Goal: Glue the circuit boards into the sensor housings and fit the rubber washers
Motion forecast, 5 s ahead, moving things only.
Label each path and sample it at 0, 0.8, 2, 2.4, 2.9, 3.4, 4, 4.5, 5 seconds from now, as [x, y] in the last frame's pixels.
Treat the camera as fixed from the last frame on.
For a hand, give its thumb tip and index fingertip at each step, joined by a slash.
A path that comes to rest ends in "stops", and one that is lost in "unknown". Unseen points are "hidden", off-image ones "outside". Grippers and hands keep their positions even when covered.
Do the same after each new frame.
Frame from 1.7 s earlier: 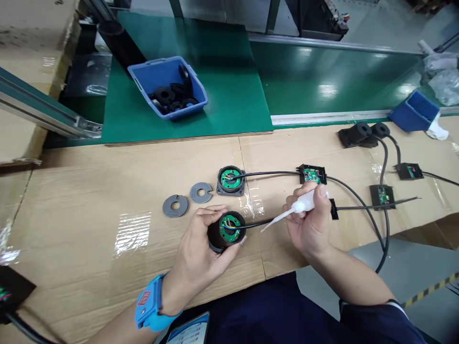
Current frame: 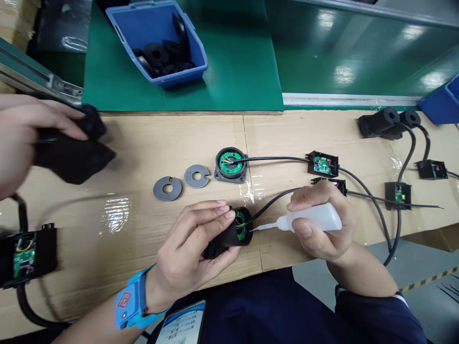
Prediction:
white glue bottle: [314, 219] [313, 218] [332, 198] [298, 207] [293, 209] [296, 203] [307, 188] [308, 176] [303, 155]
black sensor housing with cable: [232, 230] [231, 229] [230, 225] [241, 233] [244, 234] stops
black sensor housing with cable: [231, 164] [231, 164] [231, 164] [231, 164] [231, 164] [231, 164] [231, 164] [231, 164] [226, 179]
left hand: [237, 233]/[235, 218] [237, 234]/[235, 216] [239, 235]/[239, 205] [247, 253]/[248, 214] [251, 257]/[252, 213] [249, 257]/[248, 214] [170, 302]/[169, 312] [177, 274]/[182, 254] [237, 189]/[225, 167]
right hand: [286, 227]/[290, 212] [285, 224]/[288, 212] [345, 191]/[319, 192] [281, 211]/[281, 206] [273, 214]/[278, 211] [275, 204]/[280, 204] [322, 166]/[301, 183] [323, 150]/[301, 172] [321, 119]/[299, 152]

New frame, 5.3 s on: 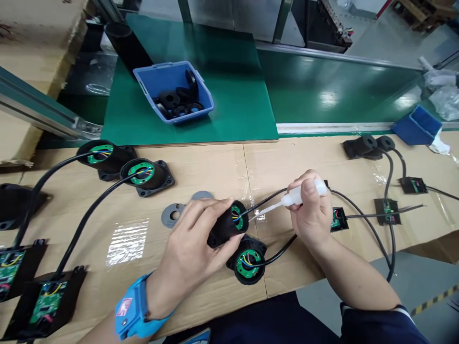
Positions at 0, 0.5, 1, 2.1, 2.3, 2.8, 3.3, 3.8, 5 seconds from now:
white glue bottle: [301, 194] [300, 206] [301, 207] [290, 204] [290, 203] [302, 187] [267, 123] [251, 112] [251, 112]
black sensor housing with cable: [248, 261] [248, 261] [248, 261] [248, 261] [248, 261] [248, 261] [248, 261] [248, 261] [241, 275]
black sensor housing with cable: [229, 222] [230, 226] [230, 229] [238, 224] [239, 224] [241, 218] stops
notched dark rubber washer: [203, 197] [203, 197] [203, 197] [203, 197] [203, 197] [203, 197] [203, 201] [190, 224] [224, 295]
left hand: [235, 227]/[234, 203] [235, 229]/[238, 207] [241, 234]/[237, 206] [250, 240]/[244, 206] [251, 239]/[245, 205] [252, 234]/[247, 203] [200, 211]/[200, 204] [207, 241]/[186, 238] [224, 315]/[224, 306]
right hand: [305, 179]/[295, 191] [289, 203]/[287, 202] [284, 208]/[286, 202] [275, 205]/[277, 205] [276, 202]/[278, 204] [303, 176]/[295, 185] [258, 127]/[268, 117] [270, 147]/[277, 135] [267, 276]/[269, 272]

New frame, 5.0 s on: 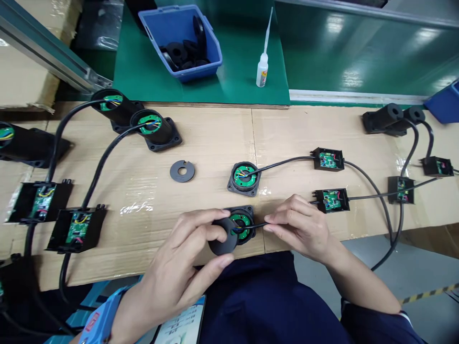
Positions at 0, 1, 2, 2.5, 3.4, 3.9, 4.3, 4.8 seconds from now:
black sensor housing with cable: [244, 178] [244, 178] [244, 178] [244, 178] [244, 173] [235, 176] [234, 170] [238, 172]
notched dark rubber washer: [223, 236] [243, 225] [237, 227] stops
notched dark rubber washer: [182, 171] [182, 171] [182, 171] [182, 171] [244, 150] [241, 172] [214, 160] [236, 180]
left hand: [223, 250]/[223, 242] [234, 243]/[254, 224] [230, 225]/[243, 209] [250, 214]/[256, 207] [242, 165]/[246, 139] [237, 194]/[253, 157] [221, 171]/[219, 137] [240, 189]/[251, 167]

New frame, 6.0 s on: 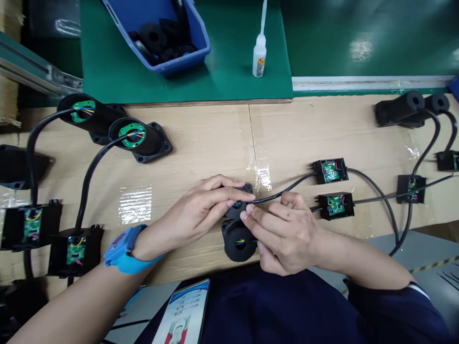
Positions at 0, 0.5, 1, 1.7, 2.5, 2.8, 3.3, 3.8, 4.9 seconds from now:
black sensor housing with cable: [240, 240] [240, 240] [240, 240] [240, 240] [240, 240] [240, 240] [240, 240] [240, 240] [261, 270]
black sensor housing with cable: [240, 204] [245, 207] [240, 203] [236, 207] [236, 198] [242, 193] [245, 193] [253, 197] [262, 208]
notched dark rubber washer: [240, 244] [240, 244] [240, 244] [240, 244] [240, 244] [240, 244] [240, 244] [240, 244] [253, 265]
notched dark rubber washer: [240, 206] [242, 208] [239, 204] [234, 208] [236, 198] [241, 194] [244, 192] [251, 195] [257, 209]
left hand: [234, 202]/[253, 195] [236, 202]/[253, 197] [258, 195]/[264, 173] [235, 206]/[252, 191] [244, 194]/[253, 177] [249, 194]/[257, 172] [250, 193]/[257, 177] [249, 196]/[256, 185] [256, 284]/[258, 270]
right hand: [259, 242]/[244, 218] [267, 231]/[253, 226] [263, 238]/[253, 230] [262, 236]/[243, 220] [253, 246]/[243, 220] [254, 245]/[243, 220] [267, 251]/[261, 231] [243, 307]/[266, 285] [286, 243]/[285, 247]

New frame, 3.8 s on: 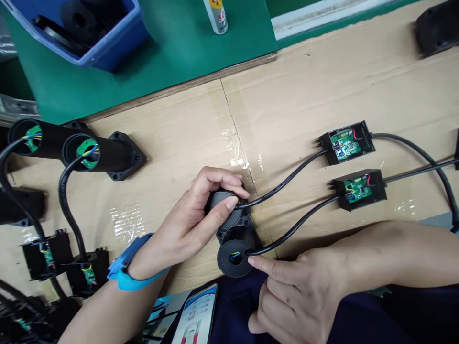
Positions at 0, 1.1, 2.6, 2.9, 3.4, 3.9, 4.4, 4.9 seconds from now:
black sensor housing with cable: [237, 250] [257, 289] [247, 260] stops
black sensor housing with cable: [226, 211] [237, 228] [245, 233] [241, 224] [242, 221] [243, 217] [241, 209] [235, 210]
notched dark rubber washer: [235, 258] [251, 284] [247, 268] stops
notched dark rubber washer: [222, 208] [230, 230] [214, 230] [214, 222] [227, 228] [236, 223] [235, 216] [231, 215]
left hand: [233, 202]/[241, 186] [257, 307]/[255, 294] [234, 237]/[208, 225] [243, 231]/[221, 223] [236, 233]/[234, 223] [241, 230]/[234, 218] [243, 223]/[241, 199] [236, 220]/[248, 195]
right hand: [248, 329]/[274, 300] [275, 282]/[285, 268] [267, 209]/[259, 198] [270, 202]/[262, 192] [275, 193]/[268, 189] [284, 203]/[275, 203] [262, 257]/[255, 221] [261, 250]/[248, 222]

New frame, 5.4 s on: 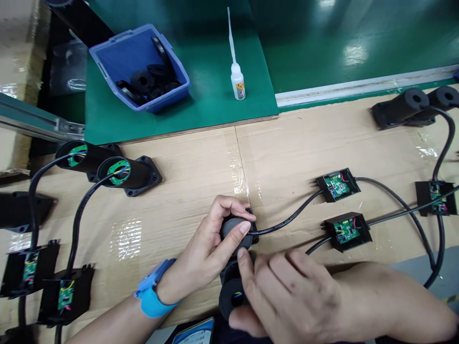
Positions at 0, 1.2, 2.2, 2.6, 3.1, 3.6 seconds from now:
right hand: [236, 317]/[242, 263] [257, 288]/[268, 281] [260, 272]/[263, 279] [257, 274]/[263, 281] [257, 273]/[259, 277] [257, 271]/[260, 275]

